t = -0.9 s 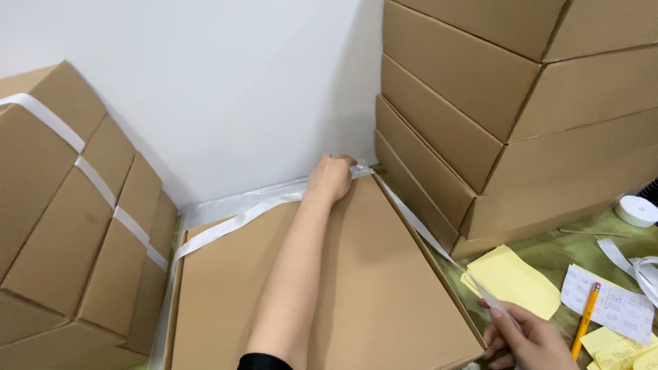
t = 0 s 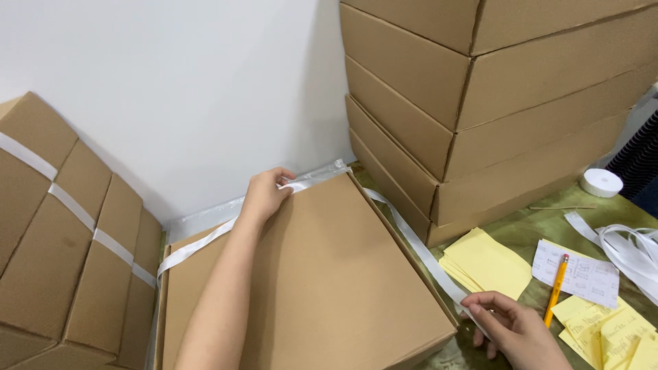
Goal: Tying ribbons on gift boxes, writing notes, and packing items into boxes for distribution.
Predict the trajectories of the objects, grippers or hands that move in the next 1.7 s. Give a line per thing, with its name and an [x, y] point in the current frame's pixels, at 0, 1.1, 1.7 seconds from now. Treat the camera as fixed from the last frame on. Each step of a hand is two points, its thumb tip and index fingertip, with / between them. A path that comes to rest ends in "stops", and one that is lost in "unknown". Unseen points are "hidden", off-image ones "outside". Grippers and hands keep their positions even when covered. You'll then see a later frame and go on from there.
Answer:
white ribbon strip: [296, 186] [285, 207] [255, 222]
left hand: [288, 188]/[294, 181] [294, 221]/[278, 195] [269, 209]/[231, 222]
right hand: [472, 308]/[462, 307] [455, 333]/[448, 357] [460, 321]/[437, 333]

